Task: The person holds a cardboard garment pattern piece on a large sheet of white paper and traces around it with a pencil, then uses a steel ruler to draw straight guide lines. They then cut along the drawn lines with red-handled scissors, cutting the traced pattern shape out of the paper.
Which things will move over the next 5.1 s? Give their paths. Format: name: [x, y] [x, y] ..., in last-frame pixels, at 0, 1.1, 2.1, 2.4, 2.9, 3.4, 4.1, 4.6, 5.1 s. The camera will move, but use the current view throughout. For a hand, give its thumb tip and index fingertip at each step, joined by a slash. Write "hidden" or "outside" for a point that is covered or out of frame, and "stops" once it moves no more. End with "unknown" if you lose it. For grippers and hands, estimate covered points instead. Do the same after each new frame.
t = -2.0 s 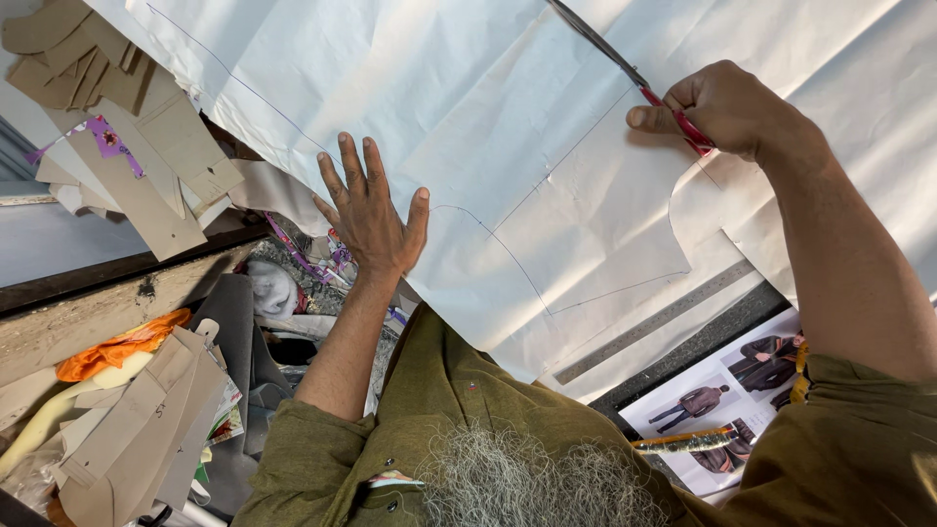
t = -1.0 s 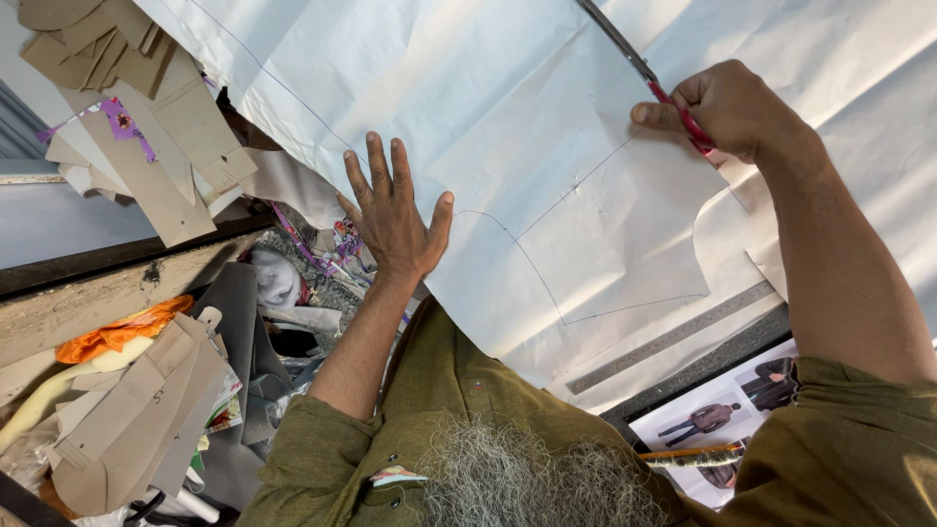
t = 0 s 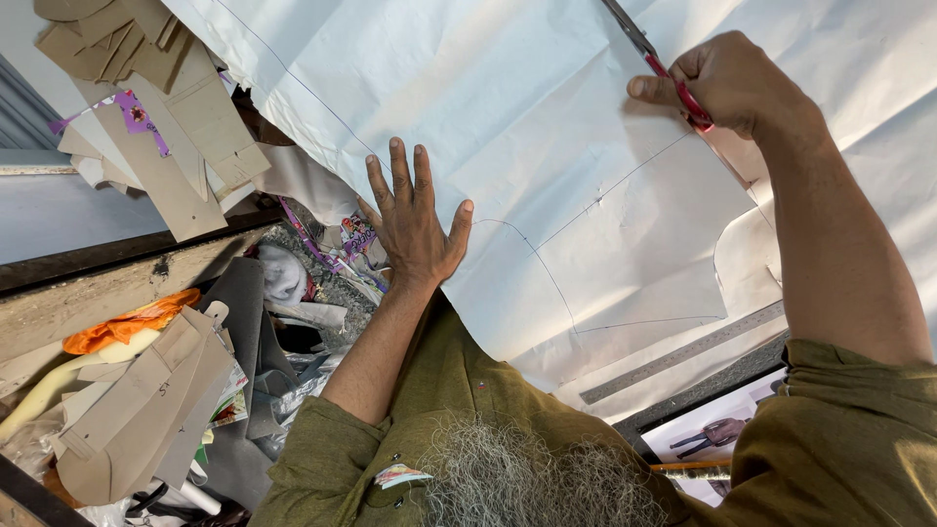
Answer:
red-handled scissors: [646, 51] [636, 43] [629, 34] [620, 18] outside outside outside outside outside
white paper pattern piece: [480, 120] [452, 94] [453, 74] [451, 74] [451, 72] [444, 72] [448, 68] stops
left hand: [471, 204]/[418, 150] [442, 128]/[440, 54] [450, 139]/[450, 68] [452, 143]/[451, 71] [453, 147]/[451, 69] [454, 151]/[451, 70] unknown
right hand: [630, 94]/[687, 118] [626, 100]/[690, 117] [625, 91]/[670, 113] [620, 73]/[658, 96] [600, 57]/[653, 75] [586, 30]/[626, 51] outside/[614, 16] outside outside

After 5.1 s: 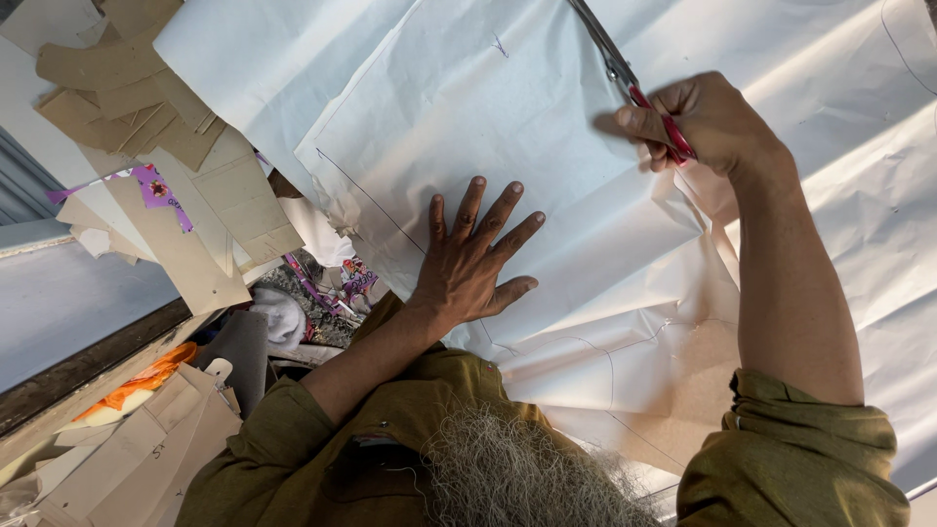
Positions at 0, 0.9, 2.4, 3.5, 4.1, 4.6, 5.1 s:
red-handled scissors: [625, 78] [610, 55] [870, 448] [643, 477] [606, 428] [541, 481] [501, 491]
white paper pattern piece: [527, 205] [528, 201] [553, 249] [741, 216] [539, 186] [524, 205] [526, 224]
left hand: [533, 286]/[538, 218] [536, 287]/[539, 219] [620, 261]/[656, 200] outside [405, 122]/[354, 88] [502, 417]/[578, 402] [522, 417]/[530, 413]
right hand: [617, 117]/[642, 142] [596, 97]/[637, 119] [790, 440]/[787, 444] [611, 501]/[605, 496] [572, 450]/[564, 460] [508, 497]/[497, 497] [469, 516]/[455, 524]

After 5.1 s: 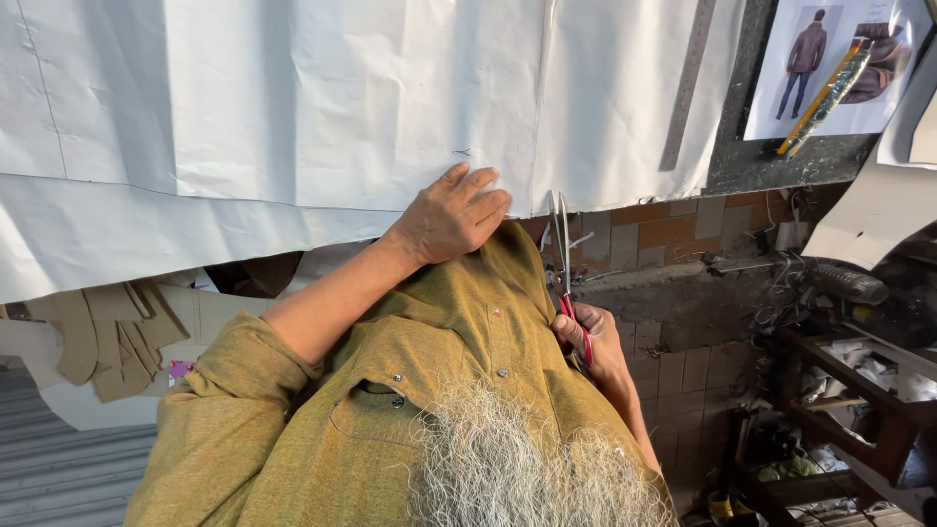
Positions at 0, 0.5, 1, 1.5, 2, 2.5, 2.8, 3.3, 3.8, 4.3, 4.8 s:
red-handled scissors: [565, 278] [567, 269] [561, 254] [560, 248] [563, 242] [566, 220] [570, 203] [574, 191] [571, 176] [565, 188] [567, 192]
white paper pattern piece: [278, 88] [299, 105] [300, 111] [301, 111] [304, 115] [302, 116] [303, 117] [298, 114] [300, 116] [312, 102] [312, 110]
left hand: [496, 213]/[499, 203] [537, 195]/[533, 194] [535, 194]/[532, 194] [535, 195]/[531, 197] [538, 199]/[533, 200] [542, 204]/[538, 204] [543, 207]/[538, 205] [546, 210]/[539, 204] [538, 231]/[537, 223] [515, 196]/[535, 167] [512, 228]/[534, 201]
right hand: [554, 319]/[563, 337] [552, 304]/[557, 322] [541, 288]/[548, 313] [539, 277]/[541, 293] [541, 271]/[546, 290] [544, 252]/[553, 274] [548, 239]/[555, 259] [560, 224]/[558, 248] [557, 210]/[554, 232] [553, 216]/[544, 237] [547, 218]/[535, 228]

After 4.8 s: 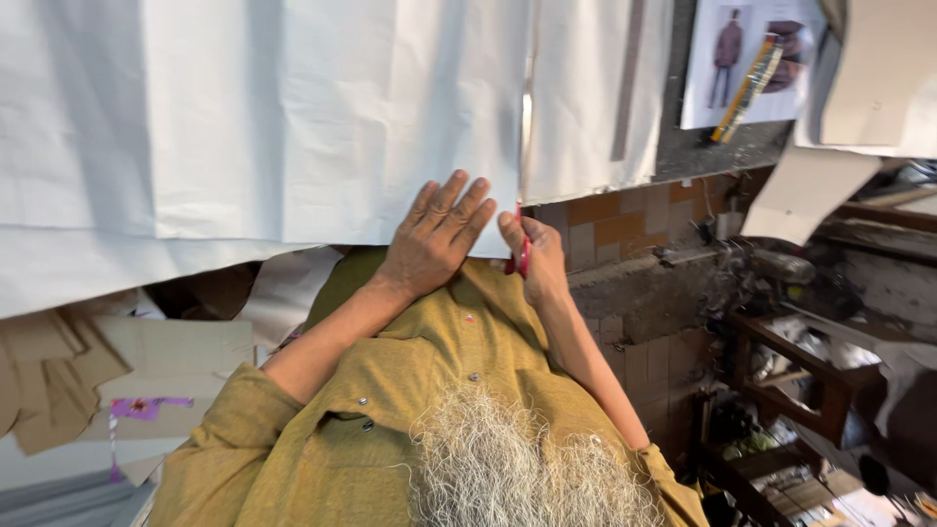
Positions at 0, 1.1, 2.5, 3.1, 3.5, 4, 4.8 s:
red-handled scissors: [523, 187] [511, 187] [521, 186] [523, 178] [525, 165] [527, 151] [528, 77]
white paper pattern piece: [256, 114] [247, 92] [248, 118] [249, 119] [250, 118] [248, 125] [201, 104]
left hand: [473, 226]/[492, 198] [458, 228]/[483, 199] [468, 251]/[487, 211] [469, 254]/[489, 214] [470, 254]/[489, 216] [470, 263]/[489, 220] [473, 239]/[478, 209]
right hand: [506, 213]/[494, 226] [497, 218]/[491, 239] [502, 213]/[496, 230] [501, 211]/[499, 214] [502, 202]/[500, 203] [507, 189]/[505, 196] [526, 95]/[523, 144]

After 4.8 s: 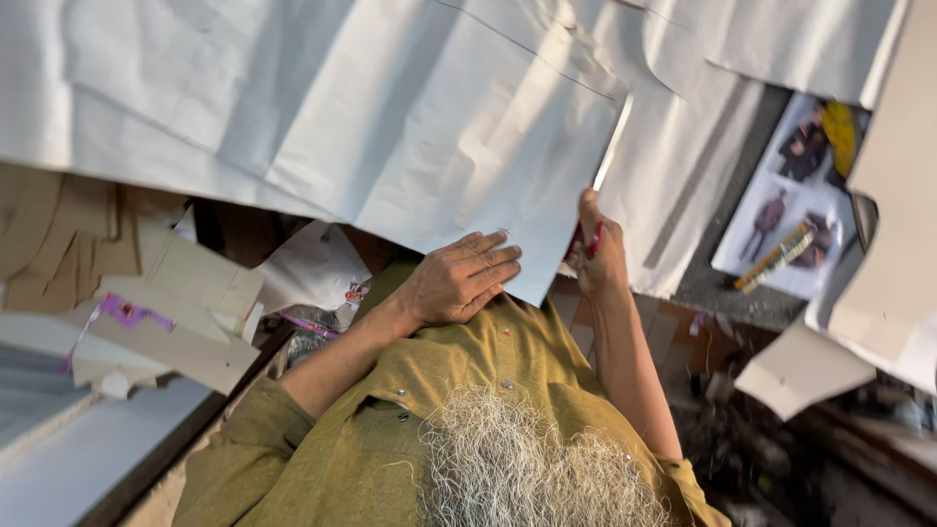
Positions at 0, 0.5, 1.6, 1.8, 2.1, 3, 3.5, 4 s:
red-handled scissors: [600, 179] [609, 162] [648, 241] [652, 228] [668, 230] [677, 212] [645, 220] [639, 211]
white paper pattern piece: [344, 95] [358, 115] [392, 179] [407, 185] [418, 188] [430, 194] [431, 201] [436, 204]
left hand: [502, 288]/[517, 265] [521, 284]/[510, 237] [479, 272]/[464, 254] [514, 179]/[473, 139] [535, 175]/[480, 125] [545, 191]/[484, 131] [546, 190]/[483, 131] [553, 193]/[483, 128]
right hand: [594, 192]/[575, 229] [613, 181]/[582, 215] [674, 269]/[663, 287] [682, 257]/[671, 272] [699, 254]/[691, 275] [703, 244]/[699, 262] [665, 253]/[674, 257] [652, 244]/[675, 252]

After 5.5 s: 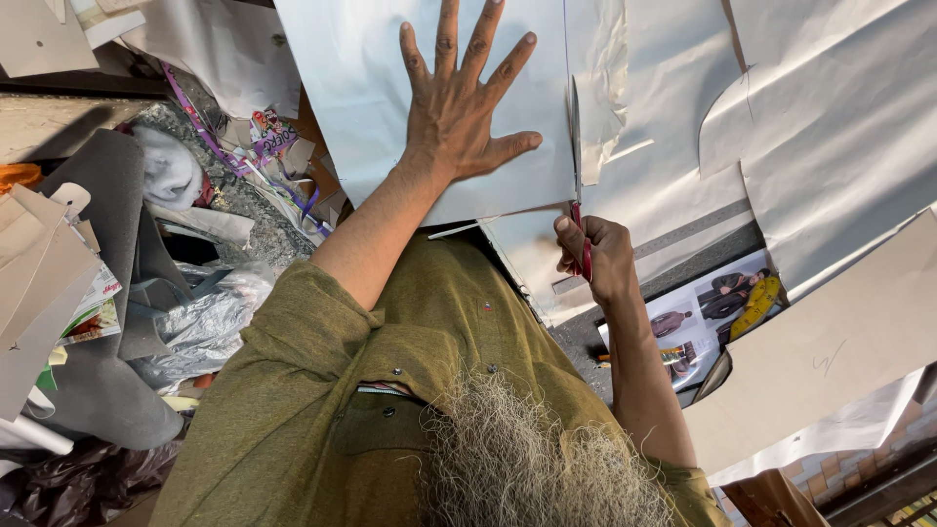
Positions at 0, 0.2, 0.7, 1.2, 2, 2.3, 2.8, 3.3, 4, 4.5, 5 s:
red-handled scissors: [577, 181] [576, 181] [578, 195] [575, 142] [572, 107] [575, 114] [577, 83] [576, 40] outside outside outside
white paper pattern piece: [427, 59] [430, 58] [423, 47] [424, 44] [418, 8] [419, 3] outside outside outside stops
left hand: [540, 144]/[532, 42] [544, 142]/[532, 39] [547, 130]/[532, 39] [547, 128]/[535, 37] [527, 100]/[510, 11] unknown
right hand: [561, 220]/[568, 252] [557, 218]/[568, 250] [568, 224]/[567, 256] [561, 173]/[566, 211] [547, 146]/[565, 187] [550, 150]/[568, 192] [556, 121]/[573, 168] [556, 76]/[580, 133] [544, 31]/[558, 98] outside/[557, 68] outside/[547, 26]

